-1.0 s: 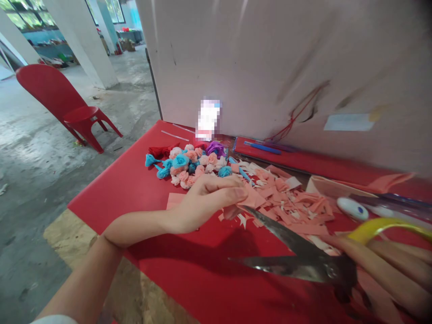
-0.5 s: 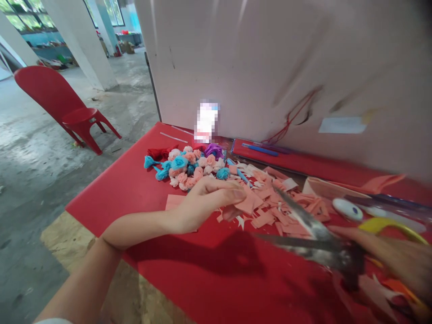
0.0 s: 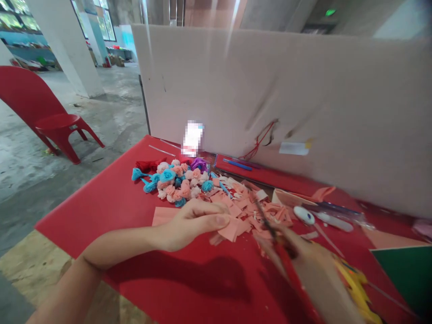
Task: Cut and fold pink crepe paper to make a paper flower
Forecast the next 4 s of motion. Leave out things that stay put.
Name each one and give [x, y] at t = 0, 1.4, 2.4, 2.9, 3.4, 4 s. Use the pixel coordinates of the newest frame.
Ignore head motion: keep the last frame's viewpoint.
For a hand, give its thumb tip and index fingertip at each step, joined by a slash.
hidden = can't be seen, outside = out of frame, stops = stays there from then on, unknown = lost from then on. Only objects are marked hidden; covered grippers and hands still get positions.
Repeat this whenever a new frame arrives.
yellow-handled scissors: [280, 245] [231, 256] stops
folded pink crepe paper piece: [231, 229] [256, 273] [260, 271] [261, 284] [263, 284] [262, 276]
left hand: [230, 218]/[211, 243] [269, 284]/[244, 247] unknown
right hand: [260, 232]/[261, 226] [260, 261]/[261, 271] [254, 260]/[257, 270] [249, 268]/[258, 286] [251, 273]/[260, 290] [257, 262]/[251, 268]

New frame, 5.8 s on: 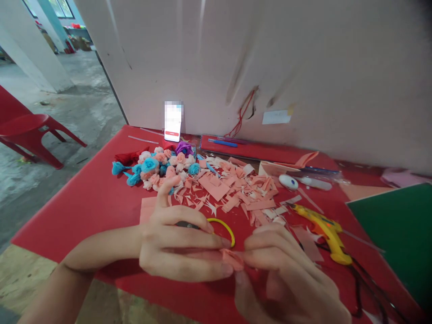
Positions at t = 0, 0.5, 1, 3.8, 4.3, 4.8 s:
folded pink crepe paper piece: [233, 260] [233, 258] [234, 251] [237, 245] [234, 244] [234, 240]
left hand: [229, 254]/[224, 271] [227, 267]/[220, 280] [224, 242]/[225, 256] unknown
right hand: [239, 251]/[244, 272] [240, 254]/[239, 273] [238, 243]/[246, 267] [232, 246]/[236, 266] [225, 244]/[235, 267] [236, 238]/[239, 261]

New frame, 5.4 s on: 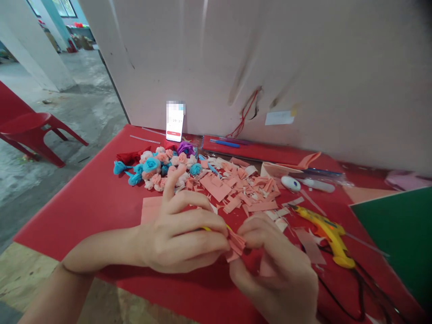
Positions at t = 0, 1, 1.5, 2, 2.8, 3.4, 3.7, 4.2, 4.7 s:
left hand: [221, 236]/[221, 246] [220, 234]/[226, 240] [225, 238]/[228, 241] unknown
right hand: [237, 241]/[236, 258] [236, 237]/[237, 251] [237, 233]/[235, 246] [239, 238]/[238, 252] [235, 251]/[233, 258] [232, 247]/[234, 258] [232, 243]/[236, 259] [246, 247]/[234, 265] [241, 234]/[235, 264]

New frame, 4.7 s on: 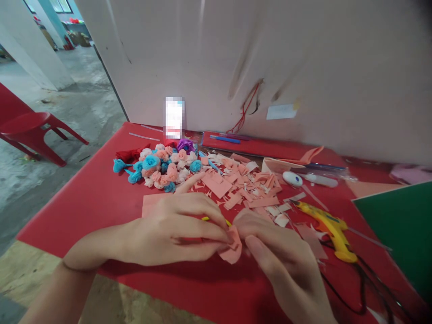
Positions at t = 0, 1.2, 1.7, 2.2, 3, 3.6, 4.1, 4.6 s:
folded pink crepe paper piece: [232, 246] [232, 245] [229, 240] [259, 268] [249, 231] [244, 240] [231, 232] [225, 225]
left hand: [224, 241]/[232, 247] [218, 222]/[227, 231] [217, 231]/[226, 235] [217, 215]/[228, 222] [221, 225]/[230, 225] [229, 229]/[226, 226] [221, 227]/[222, 234] [217, 218]/[207, 229]

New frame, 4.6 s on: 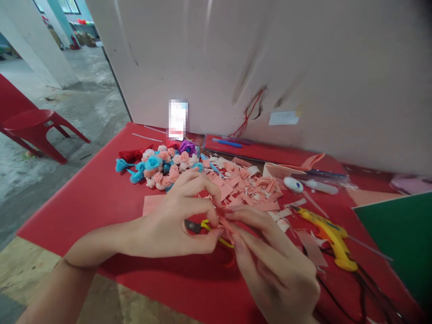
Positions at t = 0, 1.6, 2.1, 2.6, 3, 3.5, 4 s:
folded pink crepe paper piece: [228, 228] [241, 258] [243, 260] [240, 255] [240, 255] [240, 253] [239, 247]
left hand: [220, 221]/[210, 231] [236, 250]/[229, 249] [240, 257]/[231, 255] [237, 255]/[227, 254] [240, 257]/[225, 255] [241, 257]/[226, 254] [232, 249]/[230, 248]

